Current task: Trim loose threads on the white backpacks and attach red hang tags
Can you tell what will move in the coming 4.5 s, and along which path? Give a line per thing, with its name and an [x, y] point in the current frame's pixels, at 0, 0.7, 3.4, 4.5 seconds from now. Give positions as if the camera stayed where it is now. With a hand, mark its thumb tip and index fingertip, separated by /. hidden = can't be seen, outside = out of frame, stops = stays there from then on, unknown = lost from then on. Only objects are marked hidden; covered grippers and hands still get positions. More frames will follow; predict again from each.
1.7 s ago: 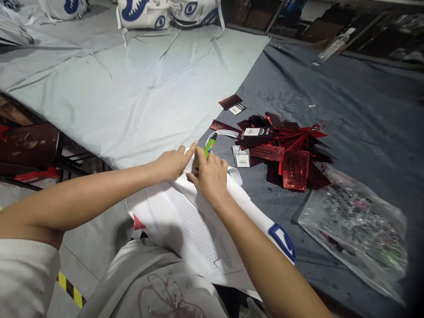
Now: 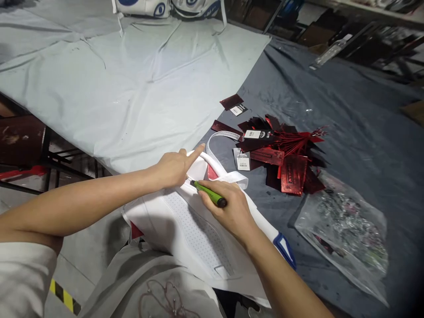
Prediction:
white backpack with blue shark print: [202, 225] [197, 224] [201, 226] [195, 233]
green thread-burning lighter: [210, 193] [200, 198] [377, 280] [179, 177]
left hand: [185, 175]/[201, 146] [184, 174]/[201, 146] [195, 169]/[199, 142] [175, 189]/[174, 152]
right hand: [200, 190]/[196, 185] [191, 192]/[190, 185] [337, 253]/[326, 246] [177, 179]/[178, 175]

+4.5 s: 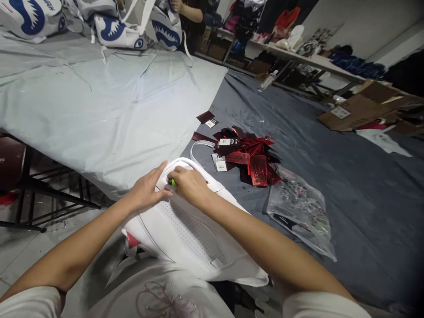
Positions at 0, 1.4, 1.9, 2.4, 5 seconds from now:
white backpack with blue shark print: [192, 228] outside outside [359, 216] hidden
white backpack with blue shark print: [162, 28] [162, 28] [162, 28] [162, 28] [164, 64]
left hand: [170, 193]/[166, 162] [385, 198]/outside [294, 146]/[300, 109] [158, 154]/[152, 144] [150, 104]/[130, 80]

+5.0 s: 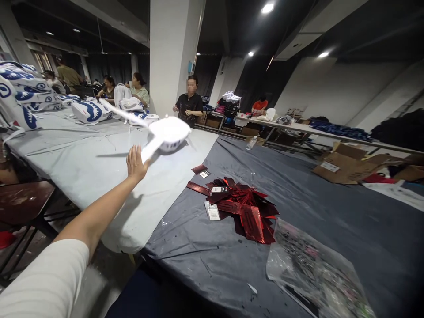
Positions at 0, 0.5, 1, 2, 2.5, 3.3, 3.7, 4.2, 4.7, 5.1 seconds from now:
white backpack with blue shark print: [169, 134] [168, 143] [167, 162] [176, 268] [194, 248] [180, 253] [181, 248] [184, 242] stops
green thread-burning lighter: hidden hidden [230, 253] [234, 268] [249, 270] [195, 268] [205, 233] [213, 239] [211, 242] [207, 240]
left hand: [150, 160]/[139, 146] [167, 156]/[168, 150] [156, 194]/[159, 189] [194, 246]/[191, 231] [195, 229]/[188, 216] [206, 235]/[225, 206] [203, 224]/[218, 205] [200, 223]/[212, 203] [197, 219]/[210, 203] [197, 217]/[210, 203]

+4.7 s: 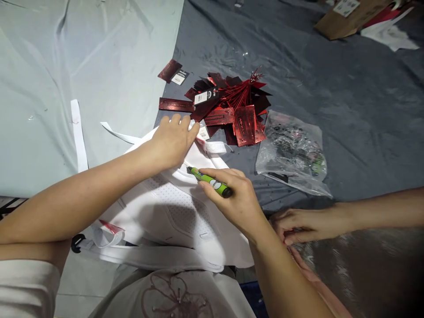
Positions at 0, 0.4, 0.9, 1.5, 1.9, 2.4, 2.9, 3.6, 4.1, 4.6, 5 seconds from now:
white backpack with blue shark print: [174, 203] [174, 201] [172, 203] [171, 202] [173, 212] [175, 218] [176, 217] [173, 213] [176, 212] [170, 209] [170, 206]
green thread-burning lighter: [210, 182] [204, 180] [201, 181] [198, 178] [194, 193] [201, 180] [172, 157] [168, 156] [167, 157] [154, 156] [156, 149]
left hand: [184, 155]/[198, 125] [183, 153]/[197, 125] [183, 153]/[195, 126] [181, 153]/[194, 126] [173, 163]/[194, 125] [164, 170]/[183, 114] [155, 163]/[165, 117] [153, 153]/[164, 119] [152, 154]/[162, 118] [151, 148]/[147, 122] [150, 149]/[155, 130]
right hand: [199, 181]/[195, 172] [195, 180]/[190, 172] [194, 181]/[188, 173] [195, 179]/[188, 172] [198, 189]/[187, 181] [195, 188]/[185, 186] [175, 154]/[175, 150] [169, 155]/[172, 152] [172, 155]/[171, 153] [156, 157]/[158, 151] [156, 150]/[157, 149]

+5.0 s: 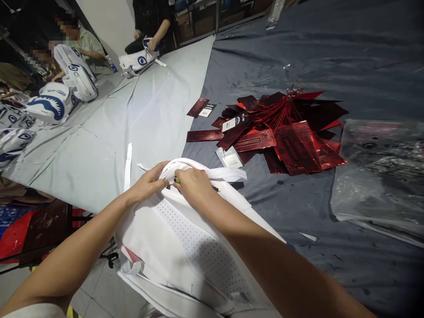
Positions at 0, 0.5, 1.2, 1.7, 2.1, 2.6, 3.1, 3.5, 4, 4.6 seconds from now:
white backpack with blue shark print: [191, 243] [192, 244] [198, 245] [199, 244] [200, 245] [197, 247] [194, 249] [202, 249] stops
green thread-burning lighter: [177, 179] [177, 182] [216, 171] [182, 194] [178, 194] [170, 190] hidden hidden hidden outside
clear plastic bag of charm cards: [381, 177] [381, 177] [381, 177] [381, 177] [381, 177] [381, 177] [381, 177] outside outside outside
left hand: [168, 181]/[175, 163] [171, 186]/[170, 154] stops
right hand: [177, 180]/[179, 179] [174, 185]/[179, 179] [191, 170]/[202, 176] [182, 194]/[175, 189] [181, 197]/[172, 191] [172, 195]/[169, 191] outside [400, 220]/[415, 213] outside outside

